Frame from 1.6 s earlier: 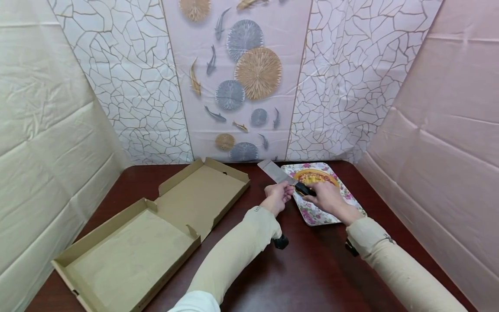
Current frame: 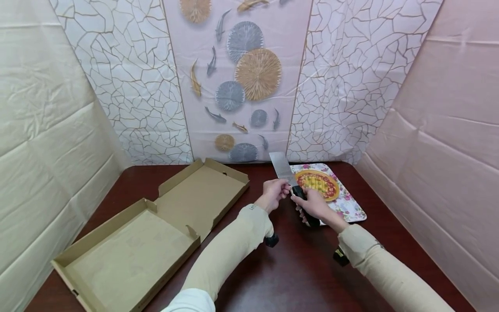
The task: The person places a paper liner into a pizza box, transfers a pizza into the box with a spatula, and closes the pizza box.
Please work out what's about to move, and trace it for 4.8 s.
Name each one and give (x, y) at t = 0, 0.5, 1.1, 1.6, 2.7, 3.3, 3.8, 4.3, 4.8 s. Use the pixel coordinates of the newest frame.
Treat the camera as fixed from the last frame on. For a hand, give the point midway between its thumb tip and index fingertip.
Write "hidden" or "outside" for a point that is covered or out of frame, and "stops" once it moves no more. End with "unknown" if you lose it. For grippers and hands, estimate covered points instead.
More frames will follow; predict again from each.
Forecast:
metal spatula with black handle: (292, 183) (302, 180) (335, 185) (348, 190) (364, 205) (366, 208) (363, 209) (361, 209) (358, 209)
left hand: (293, 182) (296, 183) (284, 194) (304, 209) (305, 212) stops
right hand: (299, 197) (313, 193) (347, 197) (364, 203) (387, 213) (392, 217) (386, 218) (383, 219) (381, 221)

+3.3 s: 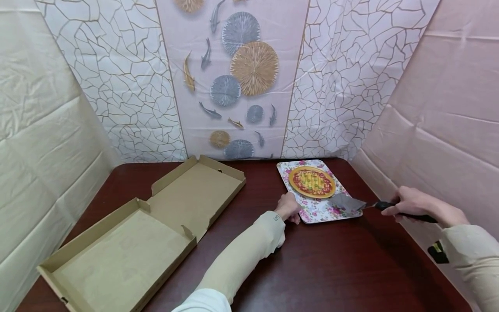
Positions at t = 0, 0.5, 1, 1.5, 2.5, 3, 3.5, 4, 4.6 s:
metal spatula with black handle: (364, 205) (361, 206) (358, 207) (356, 206) (350, 205) (345, 203) (340, 201) (337, 199) (333, 198)
small round pizza: (312, 182) (312, 182) (312, 182) (312, 182) (310, 181) (306, 178) (304, 176) stops
right hand: (389, 214) (383, 215) (380, 217) (379, 218) (367, 216) (362, 214) (355, 212) (352, 210) (347, 207)

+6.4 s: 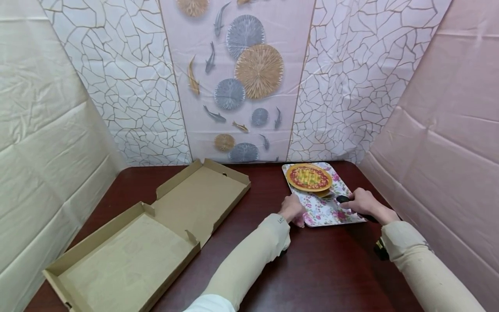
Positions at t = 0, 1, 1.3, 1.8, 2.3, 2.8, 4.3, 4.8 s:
right hand: (348, 207) (343, 204) (342, 204) stops

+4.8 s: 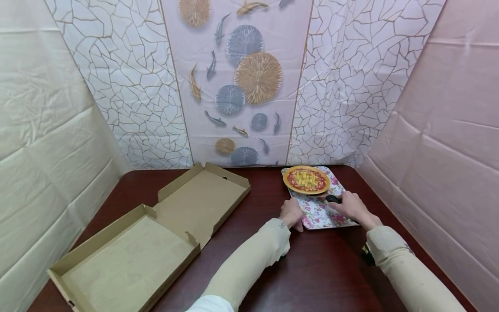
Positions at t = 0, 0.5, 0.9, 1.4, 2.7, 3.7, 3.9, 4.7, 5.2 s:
metal spatula with black handle: (324, 197) (322, 196) (321, 195) (319, 195) (315, 196) (313, 195) stops
small round pizza: (306, 180) (304, 179) (302, 178) (301, 177) (295, 178) (293, 178) stops
left hand: (307, 215) (307, 217) (303, 217) (291, 214) (233, 207) (234, 204) (234, 203) stops
right hand: (336, 205) (335, 205) (334, 205) (332, 205) (328, 205) (326, 204) stops

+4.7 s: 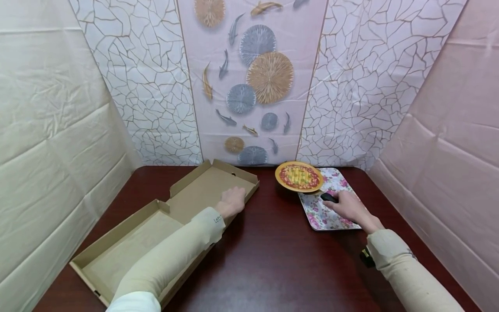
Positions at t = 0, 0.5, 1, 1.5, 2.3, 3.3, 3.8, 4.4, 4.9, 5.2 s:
metal spatula with black handle: (320, 194) (319, 193) (318, 192) (318, 192) (315, 191) (312, 188) (310, 187) (308, 186) stops
small round pizza: (299, 177) (298, 176) (297, 175) (296, 175) (293, 173) (289, 171) (287, 170) (284, 170) (281, 169) (280, 170)
right hand: (332, 205) (332, 204) (332, 204) (331, 203) (329, 201) (326, 200) (324, 199) (321, 198) (318, 197) (316, 197)

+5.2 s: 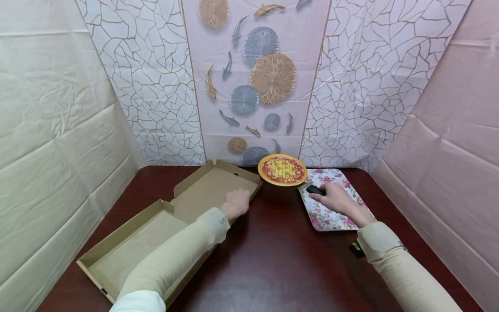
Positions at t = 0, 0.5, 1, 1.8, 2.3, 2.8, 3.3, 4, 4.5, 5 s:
left hand: (250, 202) (251, 201) (252, 200) (253, 198) (252, 198) (250, 198) (244, 197) (219, 192) (200, 191) (186, 189)

